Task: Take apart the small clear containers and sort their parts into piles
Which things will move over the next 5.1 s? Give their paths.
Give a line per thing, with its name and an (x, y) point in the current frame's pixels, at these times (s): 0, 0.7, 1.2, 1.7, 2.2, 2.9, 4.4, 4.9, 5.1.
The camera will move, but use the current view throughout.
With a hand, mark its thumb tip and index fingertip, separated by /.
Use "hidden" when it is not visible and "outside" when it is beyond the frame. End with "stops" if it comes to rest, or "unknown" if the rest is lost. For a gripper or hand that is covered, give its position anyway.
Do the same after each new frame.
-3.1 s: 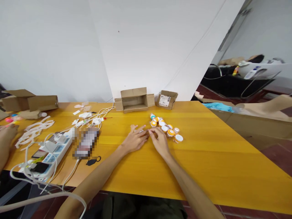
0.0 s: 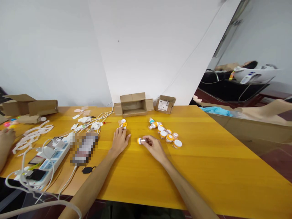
left hand: (129, 135)/(128, 130) (129, 135)/(128, 129) (139, 141)/(142, 136) (143, 146)/(144, 143) (143, 144)/(143, 141) (142, 146)/(143, 143) (143, 147)/(142, 145) (141, 147)/(142, 144) (139, 147)/(141, 144)

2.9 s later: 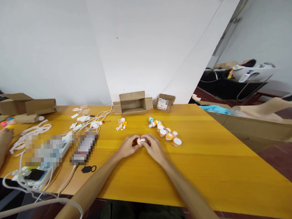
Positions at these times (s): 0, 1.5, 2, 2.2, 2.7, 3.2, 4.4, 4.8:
clear container with teal lid: (151, 120) (151, 120) (151, 120) (151, 120) (151, 120) hidden (163, 126) (166, 120)
right hand: (141, 141)/(140, 142) (140, 142)/(139, 137) (142, 139)/(140, 135) (144, 137)/(142, 134) (141, 142)/(139, 136) (142, 125)/(146, 120) (156, 126)/(158, 124) (163, 120)/(161, 119)

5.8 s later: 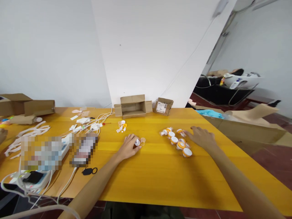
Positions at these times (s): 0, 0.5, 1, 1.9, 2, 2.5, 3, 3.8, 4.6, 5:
small clear cup: (143, 141) (143, 141) (143, 141) (143, 141) (143, 141) (143, 141) (143, 141) (143, 140) (146, 130) (142, 124)
clear container with white and orange lid: (181, 132) (184, 129) (184, 132) (186, 133) (186, 134) (187, 134) (192, 136) stops
clear container with orange lid: (168, 130) (168, 130) (168, 130) (170, 130) (171, 130) hidden hidden (180, 130) stops
right hand: (183, 130)/(187, 132) (182, 131)/(179, 128) (177, 131)/(176, 130) (168, 132)/(168, 131) (168, 133)/(170, 131) (160, 137)/(163, 135) (169, 137)/(171, 138) (142, 143)/(139, 139) (145, 133)/(143, 130) (141, 126)/(139, 122)

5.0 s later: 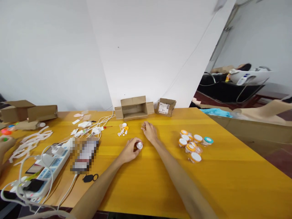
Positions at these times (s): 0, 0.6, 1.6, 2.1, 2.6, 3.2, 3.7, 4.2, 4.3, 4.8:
left hand: (138, 149)/(142, 144) (141, 147)/(141, 146) (142, 144)/(143, 146) (143, 144)/(143, 148) (143, 144)/(143, 148) (142, 144)/(143, 148) (141, 142)/(143, 146) (140, 141)/(140, 139) (140, 140)/(138, 139) (142, 143)/(144, 140)
right hand: (143, 128)/(141, 125) (146, 138)/(143, 132) (140, 147)/(137, 144) (140, 147)/(139, 145) (141, 148)/(138, 145) (142, 147)/(137, 143) (142, 146)/(140, 143) (141, 152)/(140, 147) (141, 152)/(140, 148) (143, 142)/(141, 143)

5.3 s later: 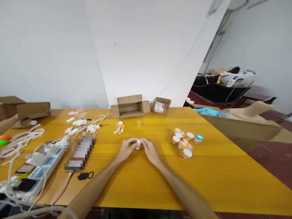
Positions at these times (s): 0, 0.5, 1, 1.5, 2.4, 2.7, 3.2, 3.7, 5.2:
left hand: (140, 143)/(141, 143) (140, 143)/(142, 143) (136, 139)/(138, 140) (131, 142)/(135, 139) (138, 141)/(136, 139) (139, 142)/(137, 140) (139, 141)/(139, 139) (139, 141)/(140, 140) (137, 139)/(138, 139)

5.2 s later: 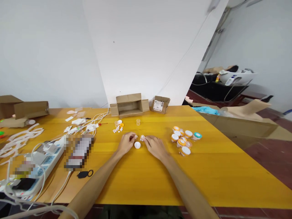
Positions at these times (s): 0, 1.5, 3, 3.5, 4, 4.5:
small container with orange rim: (137, 145) (137, 141) (138, 139) (142, 137) (145, 135) (141, 140)
right hand: (143, 138)/(143, 143) (139, 138)/(136, 141) (139, 139)/(138, 138) (143, 136)/(142, 136) (146, 134)/(145, 135) (142, 138)/(140, 137)

